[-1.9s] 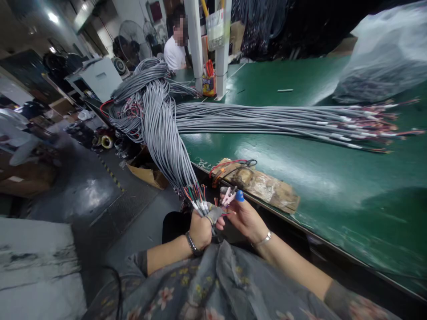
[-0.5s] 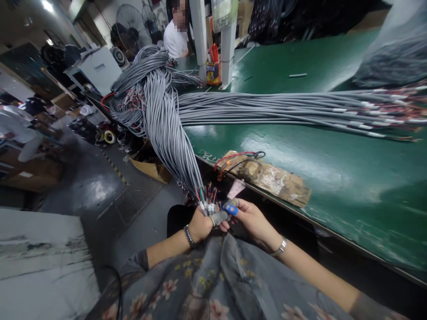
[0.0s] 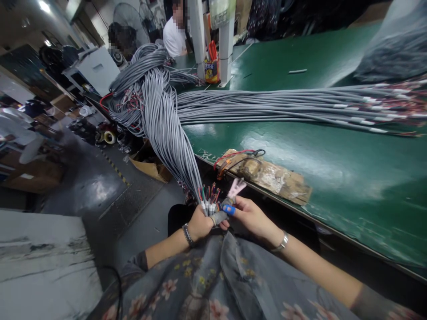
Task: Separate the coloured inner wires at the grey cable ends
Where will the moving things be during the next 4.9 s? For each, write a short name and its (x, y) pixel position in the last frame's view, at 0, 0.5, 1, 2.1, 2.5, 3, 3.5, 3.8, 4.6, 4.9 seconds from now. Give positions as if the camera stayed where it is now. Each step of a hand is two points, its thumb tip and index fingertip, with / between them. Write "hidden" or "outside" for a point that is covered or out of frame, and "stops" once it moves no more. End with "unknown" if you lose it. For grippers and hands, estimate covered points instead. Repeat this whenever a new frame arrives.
left hand: (232, 213)/(226, 222) (222, 204)/(220, 214) (220, 203)/(217, 212) (222, 205)/(221, 216) (220, 204)/(220, 213) (220, 202)/(219, 212) (226, 202)/(224, 210) (231, 202)/(227, 210) (227, 201)/(224, 210) (228, 199)/(223, 207)
right hand: (223, 208)/(225, 210) (221, 204)/(225, 207) (226, 204)/(228, 210) (220, 204)/(224, 208) (238, 197)/(232, 203) (223, 207)/(228, 210) (245, 181)/(232, 190) (244, 178)/(227, 189) (242, 183)/(233, 191) (243, 181)/(233, 193)

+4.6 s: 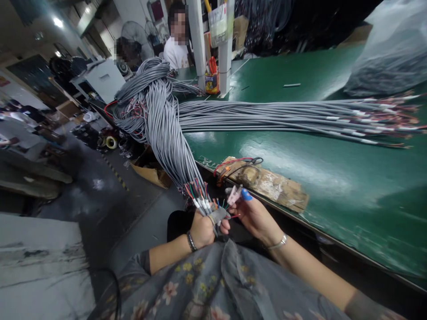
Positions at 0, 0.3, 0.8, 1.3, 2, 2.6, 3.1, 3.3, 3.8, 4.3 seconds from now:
left hand: (227, 207)/(224, 216) (227, 206)/(223, 214) (228, 207)/(225, 217) (225, 205)/(220, 213) (227, 205)/(222, 214) (225, 203)/(221, 212) (226, 203)/(222, 213) (226, 204)/(223, 214) (224, 210)/(224, 220) (240, 227)/(231, 234)

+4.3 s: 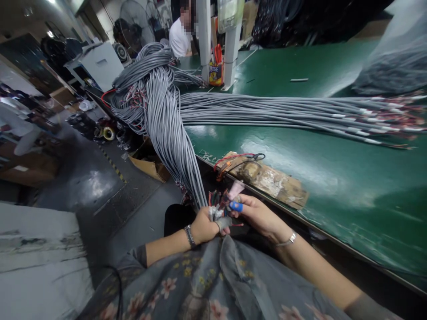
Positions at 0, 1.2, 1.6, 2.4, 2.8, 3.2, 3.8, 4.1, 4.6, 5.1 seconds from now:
bundle of grey cables with coloured wire ends: (175, 146) (174, 145) (174, 145) (174, 146) (174, 147) (174, 147) (174, 147) (174, 147) (172, 154) (175, 166)
left hand: (238, 221)/(228, 228) (223, 204)/(220, 212) (223, 203)/(221, 209) (227, 202)/(223, 210) (224, 201)/(222, 208) (226, 200)/(223, 207) (225, 202)/(222, 210) (224, 205)/(224, 212) (235, 215)/(233, 226) (242, 245)/(237, 238)
right hand: (231, 206)/(233, 210) (227, 207)/(232, 211) (239, 190)/(233, 199) (246, 184)/(229, 190) (242, 186)/(232, 193) (241, 187)/(234, 191) (247, 187)/(235, 194) (249, 194)/(238, 196) (239, 220)/(235, 219) (246, 233)/(243, 228)

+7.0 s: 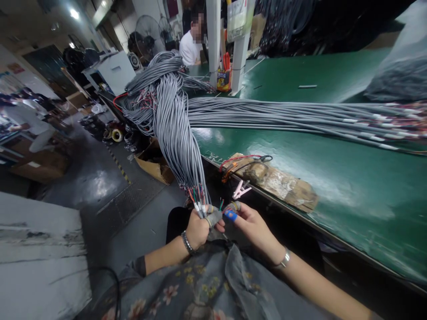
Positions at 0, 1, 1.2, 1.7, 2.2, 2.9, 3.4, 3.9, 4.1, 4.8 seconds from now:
bundle of grey cables with coloured wire ends: (181, 148) (180, 144) (182, 143) (181, 140) stops
left hand: (224, 210)/(221, 221) (226, 209)/(221, 219) (224, 205)/(220, 215) (221, 206)/(217, 216) (231, 211)/(224, 217) (236, 214)/(227, 220) (234, 206)/(228, 214) (234, 208)/(228, 215) (233, 209)/(226, 215) (236, 206)/(228, 214)
right hand: (225, 212)/(227, 214) (222, 206)/(224, 210) (221, 202)/(224, 209) (251, 194)/(239, 205) (250, 184)/(234, 196) (253, 182)/(237, 191) (248, 184)/(237, 194) (251, 181)/(237, 189) stops

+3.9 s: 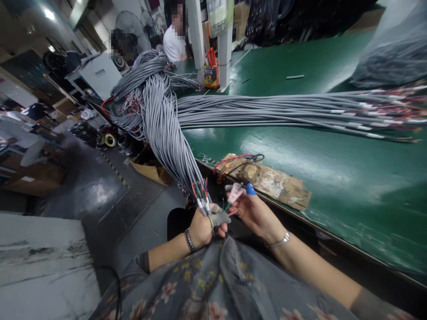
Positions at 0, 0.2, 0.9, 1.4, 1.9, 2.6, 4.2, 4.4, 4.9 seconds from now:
left hand: (229, 212)/(224, 219) (229, 214)/(223, 219) (231, 210)/(224, 218) (228, 213)/(222, 219) (228, 209)/(225, 216) (229, 215)/(221, 224) (216, 207)/(214, 214) (216, 206)/(212, 213) (222, 209)/(217, 218)
right hand: (244, 183)/(231, 192) (242, 186)/(232, 192) (244, 185)/(229, 192) (243, 185)/(232, 192) (242, 189)/(230, 193) (238, 199)/(228, 208) (220, 210)/(222, 215) (218, 213)/(223, 219) (225, 207)/(222, 209)

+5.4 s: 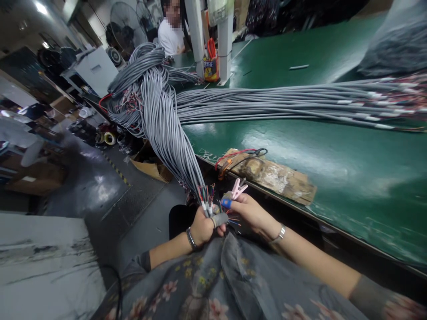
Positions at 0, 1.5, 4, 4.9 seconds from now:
left hand: (231, 215)/(221, 221) (230, 207)/(224, 212) (231, 201)/(224, 210) (228, 204)/(222, 212)
right hand: (219, 202)/(223, 206) (242, 184)/(233, 189) (245, 181)/(231, 188) (251, 180)/(233, 189)

